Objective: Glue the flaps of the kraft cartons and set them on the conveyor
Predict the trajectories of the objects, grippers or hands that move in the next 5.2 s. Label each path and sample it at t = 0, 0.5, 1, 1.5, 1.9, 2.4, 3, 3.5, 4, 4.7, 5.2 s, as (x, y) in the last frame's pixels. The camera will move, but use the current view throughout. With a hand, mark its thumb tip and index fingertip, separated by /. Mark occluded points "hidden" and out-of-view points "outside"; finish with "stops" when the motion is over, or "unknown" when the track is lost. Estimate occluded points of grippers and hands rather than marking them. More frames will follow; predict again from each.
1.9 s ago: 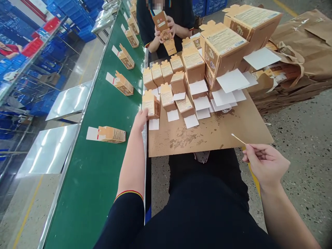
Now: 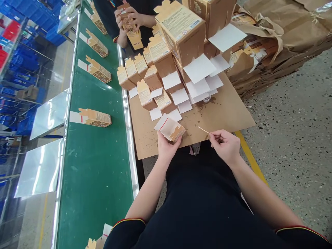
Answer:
cotton glue swab: (204, 131) (208, 127) (216, 125) (221, 124) (216, 102) (216, 97) (189, 139) (203, 131) (209, 127) (205, 126) (227, 124)
kraft carton: (170, 129) (83, 161) (83, 76) stops
kraft carton: (145, 95) (145, 95) (145, 95) (143, 95) (131, 124) (154, 124) (160, 124) (170, 127) (141, 131) (87, 139) (87, 139)
kraft carton: hidden hidden hidden hidden hidden hidden (119, 104) (119, 104) (119, 104) (119, 104) (112, 98)
left hand: (182, 137)/(166, 126) (112, 153)/(86, 160) (113, 154)/(97, 159) (146, 97)/(145, 97) (137, 127)/(134, 122) (165, 129)/(158, 123) (172, 130)/(160, 124) (184, 137)/(167, 129) unknown
right hand: (208, 133)/(210, 139) (212, 130)/(213, 133) (219, 128)/(221, 131) (225, 127)/(226, 131) (219, 104)/(222, 107) (219, 100)/(220, 103) (194, 140)/(194, 144) (208, 135)/(208, 140) (213, 130)/(215, 133) (210, 128)/(212, 131) (232, 129)/(232, 133)

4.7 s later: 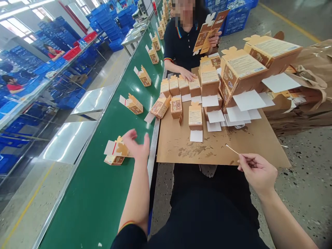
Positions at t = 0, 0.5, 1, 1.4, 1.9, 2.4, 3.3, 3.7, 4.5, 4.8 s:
cotton glue swab: (232, 150) (257, 156) (243, 125) (229, 141) (214, 159) (227, 153) (237, 156) (244, 154) (253, 152) (256, 146)
kraft carton: (160, 107) (154, 101) (169, 141) (192, 139) (202, 137) (205, 139) (212, 143) (143, 144) (160, 109) (160, 109)
kraft carton: hidden hidden hidden hidden hidden hidden hidden hidden (161, 109) (163, 116)
left hand: (146, 135)/(132, 131) (156, 112)/(147, 104) (171, 148)/(162, 135) (197, 146)/(189, 137) (206, 143)/(193, 134) unknown
right hand: (239, 154)/(238, 158) (264, 162)/(261, 167) (245, 128)/(243, 131) unknown

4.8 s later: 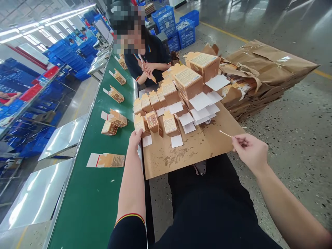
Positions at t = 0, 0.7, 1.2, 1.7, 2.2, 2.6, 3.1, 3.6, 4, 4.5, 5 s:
cotton glue swab: (226, 134) (212, 121) (200, 152) (192, 158) (202, 153) (205, 153) (209, 144) (219, 143) (222, 127) (212, 120) (194, 157)
kraft carton: (143, 131) (153, 152) (167, 144) (167, 144) (176, 149) (167, 151) (106, 171) (110, 126) stops
kraft carton: hidden hidden hidden (158, 105) (158, 105) (158, 105) (158, 105) (158, 104) (148, 122) (155, 156) (159, 146)
right hand: (229, 137)/(231, 141) (211, 121)/(215, 124) (207, 153)/(207, 157) (197, 159)/(198, 164) (209, 156)/(208, 161) (210, 154)/(211, 159) (215, 147)/(215, 151) (225, 146)/(225, 150) (225, 130)/(226, 134) (215, 122)/(215, 124) (201, 158)/(201, 162)

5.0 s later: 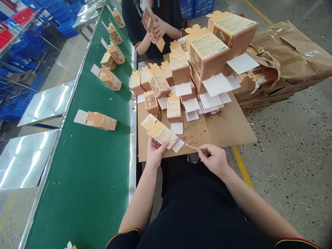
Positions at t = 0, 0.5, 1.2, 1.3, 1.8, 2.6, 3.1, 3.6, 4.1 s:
cotton glue swab: (192, 147) (188, 148) (199, 145) (200, 144) (204, 139) (217, 138) (222, 111) (224, 111) (179, 153)
kraft carton: (160, 131) (162, 133) (170, 141) (152, 142) (106, 51) stops
kraft carton: (151, 103) (151, 103) (151, 103) (151, 103) (151, 103) (144, 123) (148, 139) (145, 140) (151, 139)
left hand: (168, 142)/(160, 133) (170, 143)/(160, 134) (173, 149)/(161, 139) (158, 147)/(143, 142) (113, 157)/(90, 166) (148, 143)/(148, 143) (140, 163)/(143, 157) (145, 142)/(147, 138) (159, 143)/(149, 135)
right hand: (198, 149)/(198, 152) (193, 150)/(192, 154) (205, 148)/(205, 153) (206, 148)/(205, 152) (210, 142)/(210, 146) (224, 143)/(222, 145) (223, 112)/(224, 116) (224, 111)/(230, 117) (185, 154)/(185, 159)

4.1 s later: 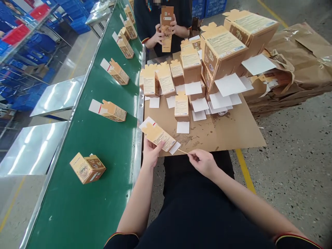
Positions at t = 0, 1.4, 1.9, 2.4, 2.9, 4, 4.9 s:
cotton glue swab: (184, 152) (201, 145) (213, 140) (236, 125) (225, 112) (187, 143) (202, 142)
kraft carton: (158, 136) (105, 153) (114, 90) stops
kraft carton: hidden (142, 101) (142, 101) (148, 114) (155, 133) (158, 135) (109, 147)
left hand: (165, 141)/(155, 132) (125, 150)/(104, 154) (125, 130)/(115, 129) unknown
right hand: (190, 154)/(189, 158) (207, 147)/(206, 151) (219, 144)/(218, 147) (239, 128)/(239, 132) (227, 115)/(226, 117) (193, 147)/(191, 151) (207, 145)/(207, 149)

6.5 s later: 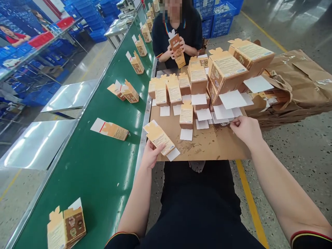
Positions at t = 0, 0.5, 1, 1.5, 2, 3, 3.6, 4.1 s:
cotton glue swab: (230, 122) (183, 152) (184, 148) (199, 149) (211, 149) (232, 125) (235, 128) (181, 158)
kraft carton: (160, 138) (160, 134) (161, 134) (169, 140) (112, 150) (126, 132) stops
kraft carton: hidden hidden hidden hidden (169, 84) (166, 131) (161, 134) (165, 135)
left hand: (165, 144)/(159, 137) (165, 140)/(158, 134) (168, 141)/(159, 133) (177, 149)/(163, 139) (127, 149)/(102, 149) (163, 133)/(162, 132) (164, 140)/(157, 135) (169, 142)/(159, 137)
right hand: (229, 122)/(234, 127) (189, 155)/(188, 160) (188, 151)/(187, 155) (203, 153)/(203, 158) (215, 152)/(215, 157) (231, 127)/(236, 131) (236, 132)/(237, 137) (186, 160)/(185, 165)

